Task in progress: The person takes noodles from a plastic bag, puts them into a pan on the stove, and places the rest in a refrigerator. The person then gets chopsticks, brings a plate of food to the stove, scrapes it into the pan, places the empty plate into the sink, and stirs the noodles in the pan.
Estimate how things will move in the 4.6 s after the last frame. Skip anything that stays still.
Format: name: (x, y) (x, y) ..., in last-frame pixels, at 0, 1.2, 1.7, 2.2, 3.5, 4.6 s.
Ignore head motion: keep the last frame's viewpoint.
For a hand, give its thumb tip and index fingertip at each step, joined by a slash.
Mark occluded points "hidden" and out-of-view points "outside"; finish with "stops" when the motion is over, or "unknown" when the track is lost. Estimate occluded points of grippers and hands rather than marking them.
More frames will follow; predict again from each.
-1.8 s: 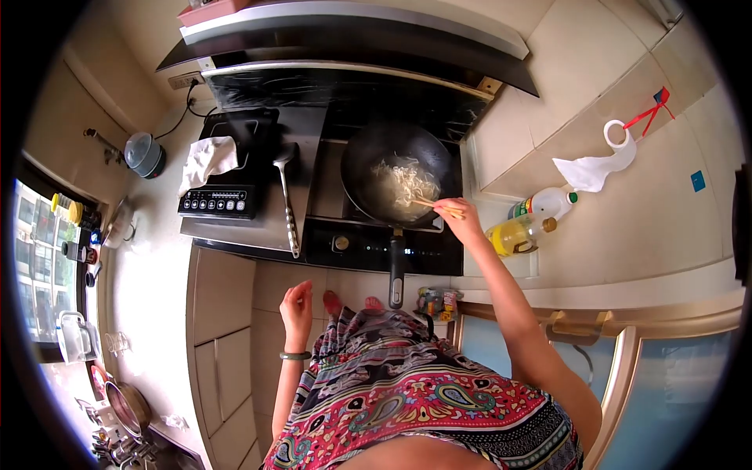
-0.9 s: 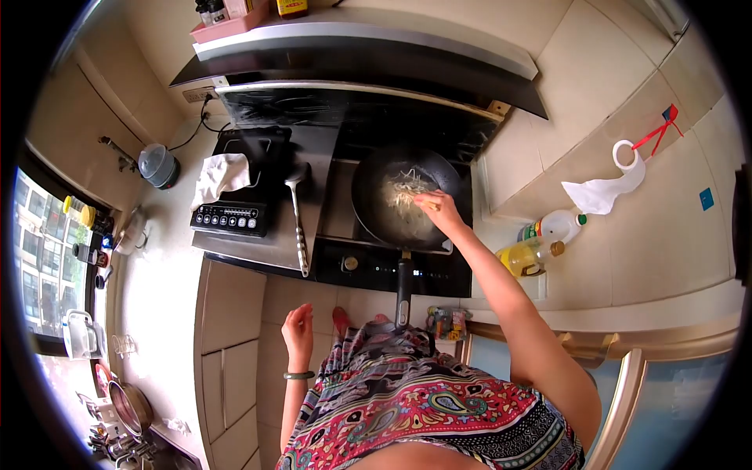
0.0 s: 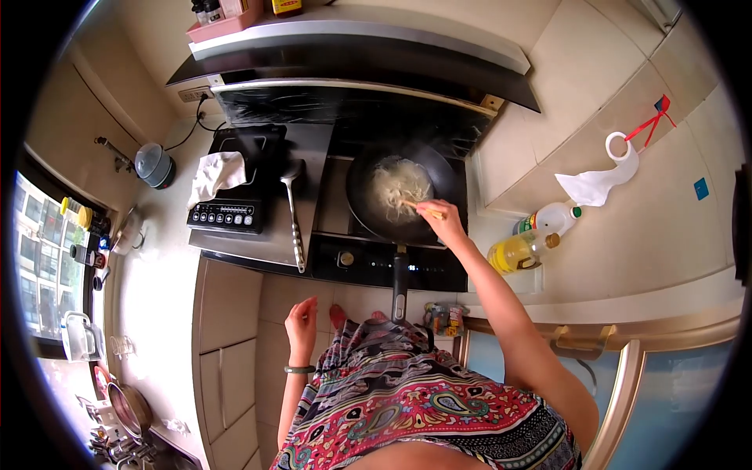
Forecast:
pair of wooden chopsticks: (422, 208) (428, 231) (421, 173) (430, 216) (428, 204) (431, 222)
right hand: (419, 212)/(420, 207) (429, 233)/(430, 229) (417, 176)/(417, 173) (426, 218)/(426, 216) (420, 211)/(420, 209) (429, 221)/(430, 217)

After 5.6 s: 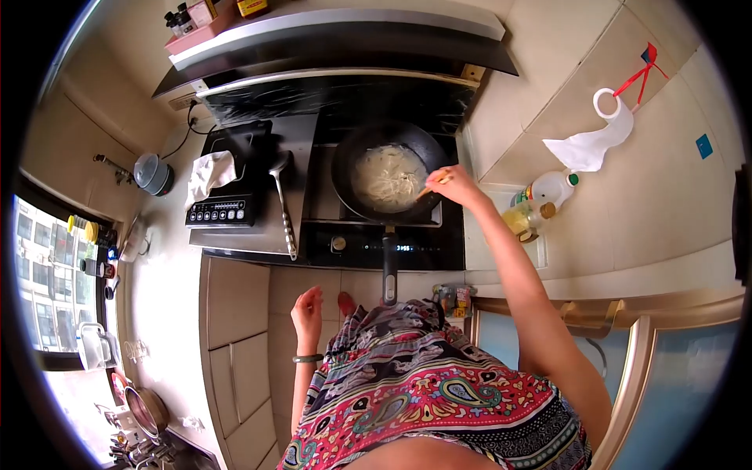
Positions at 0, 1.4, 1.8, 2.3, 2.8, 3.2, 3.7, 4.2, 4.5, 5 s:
pair of wooden chopsticks: (435, 186) (466, 300) outside outside outside outside (649, 438) (680, 386) (693, 351) (695, 321)
left hand: (316, 296)/(317, 287) (342, 331)/(352, 330) outside outside unknown
right hand: (428, 183)/(428, 181) (472, 340)/(467, 334) outside outside outside outside (642, 449)/(642, 447) (676, 396)/(677, 394) (691, 360)/(691, 359) (695, 329)/(695, 328)

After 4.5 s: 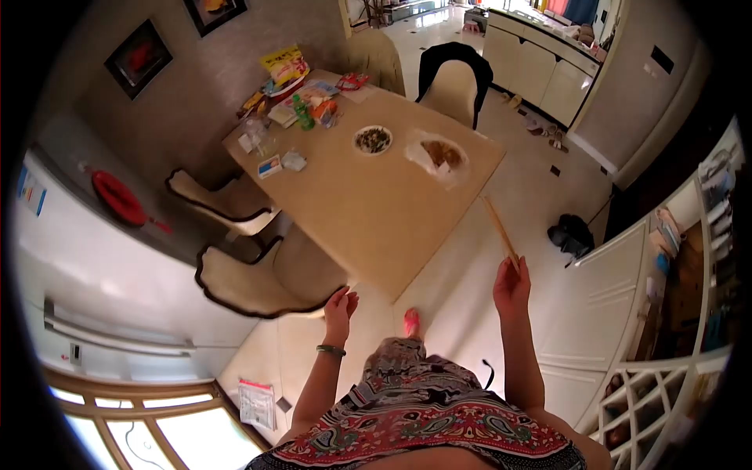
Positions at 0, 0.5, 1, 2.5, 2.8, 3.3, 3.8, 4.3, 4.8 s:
pair of wooden chopsticks: (503, 234) (486, 141) (461, 110) outside hidden hidden outside (109, 421) (98, 403)
white shallow bowl: (372, 140) (372, 140) (372, 140) hidden hidden hidden hidden (106, 436) (96, 408)
stir-fried green vegetables: (372, 140) (372, 140) (374, 140) hidden hidden hidden hidden (106, 436) (95, 407)
left hand: (343, 294)/(347, 287) (379, 163)/(380, 164) (369, 155)/(369, 157) unknown
right hand: (523, 260)/(515, 258) (505, 152)/(501, 150) (479, 113)/(474, 111) outside unknown

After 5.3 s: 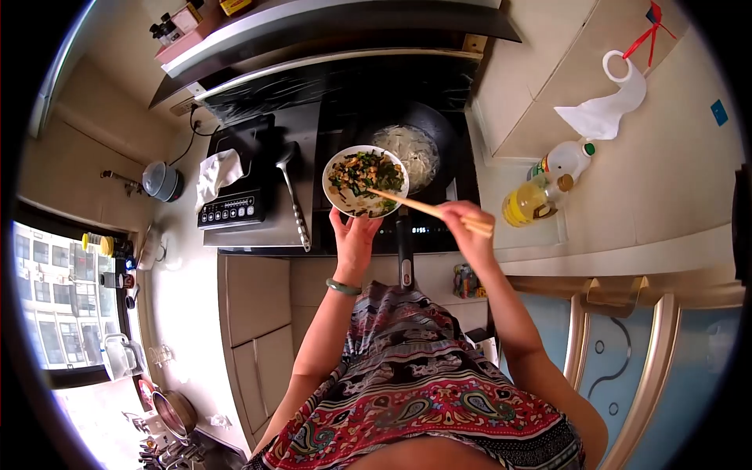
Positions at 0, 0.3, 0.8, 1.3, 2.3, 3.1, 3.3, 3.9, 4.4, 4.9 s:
pair of wooden chopsticks: (429, 209) (412, 195) (425, 168) (406, 179) (435, 181) (432, 176) (417, 170) (436, 159) (454, 122) (417, 190)
white shallow bowl: (365, 182) (374, 168) (373, 169) (383, 161) (373, 161) (345, 166) (342, 164) (330, 156) (354, 157) (362, 157)
pale noodles: (409, 150) (409, 150) (409, 150) (409, 150) (409, 150) (399, 167) (398, 163) (389, 172) (393, 158) (386, 159)
stir-fried green vegetables: (367, 175) (382, 155) (386, 131) (406, 127) (431, 135) (419, 138) (415, 131) (413, 147) (457, 139) (457, 139)
left hand: (363, 216)/(346, 199) (376, 198)/(355, 186) (375, 197)/(354, 187) (378, 187)/(360, 174) (368, 178)/(348, 161) (339, 185)/(319, 167) (334, 183)/(315, 165) (328, 182)/(302, 155) (346, 179)/(325, 151) (359, 177)/(354, 156)
right hand: (442, 215)/(442, 207) (414, 209)/(417, 197) (424, 169)/(427, 163) (405, 189)/(407, 178) (422, 184)/(423, 176) (426, 190)/(427, 183) (409, 172)/(408, 168) (447, 143)/(442, 148) (466, 106)/(458, 113) (421, 182)/(419, 184)

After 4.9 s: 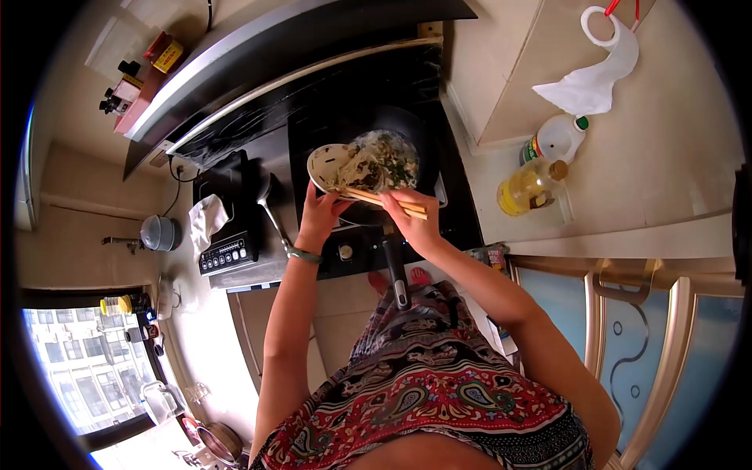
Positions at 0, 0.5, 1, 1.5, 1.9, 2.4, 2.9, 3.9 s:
pair of wooden chopsticks: (383, 202) (410, 183) (427, 154) (417, 180) (388, 188) (386, 193) (405, 197) (387, 190)
white shallow bowl: (341, 172) (341, 176) (328, 183) (318, 184) (332, 185) (336, 187) (326, 182) (337, 189)
left hand: (339, 190)/(334, 171) (329, 192)/(324, 174) (318, 198)/(306, 179) (309, 200)/(294, 180) (324, 201)/(307, 179) (328, 205)/(314, 182) (323, 204)/(300, 180) (331, 207)/(313, 185)
right hand: (385, 195)/(385, 196) (411, 182)/(410, 178) (419, 151)/(423, 150) (410, 176)/(413, 176) (378, 188)/(381, 184) (374, 196)/(376, 191) (397, 198)/(399, 191) (379, 188)/(380, 184)

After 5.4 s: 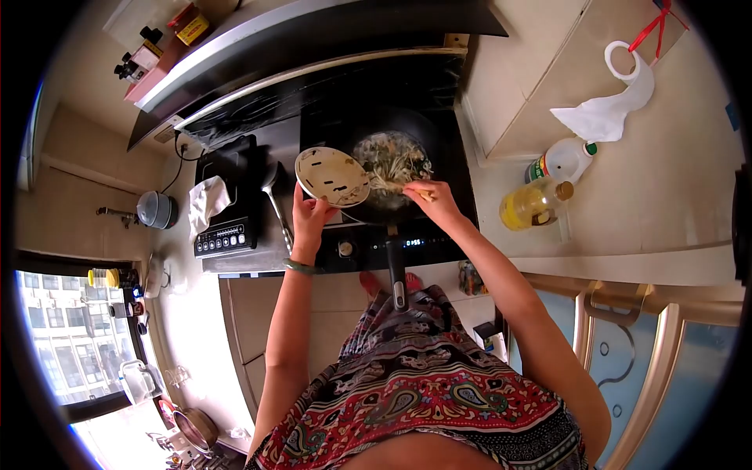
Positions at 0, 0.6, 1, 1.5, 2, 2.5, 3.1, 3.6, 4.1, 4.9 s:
pair of wooden chopsticks: (411, 190) (430, 150) (395, 171) (430, 152) (434, 114) (410, 155) (358, 181) (368, 211) (380, 216) (427, 155)
white shallow bowl: (333, 177) (324, 174) (324, 173) (320, 176) (327, 177) (350, 167) (360, 162) (352, 159) (353, 166) (365, 184)
pale noodles: (391, 166) (385, 158) (380, 165) (381, 169) (376, 160) (373, 166) (400, 165) (400, 165) (400, 165) (394, 155)
stir-fried green vegetables: (403, 160) (398, 168) (393, 159) (397, 177) (407, 171) stops
left hand: (325, 196)/(309, 175) (317, 195)/(299, 174) (316, 194)/(300, 172) (315, 198)/(296, 175) (324, 198)/(305, 175) (338, 193)/(332, 171) (345, 190)/(340, 169) (318, 186)/(327, 166) (319, 177)/(326, 172) (332, 178)/(343, 179)
right hand: (407, 191)/(408, 189) (429, 145)/(431, 145) (390, 165)/(392, 166) (442, 138)/(438, 142) (460, 98)/(453, 103) (419, 142)/(416, 146) (357, 188)/(359, 180) (374, 222)/(372, 213) (387, 228)/(386, 220) (429, 151)/(429, 151)

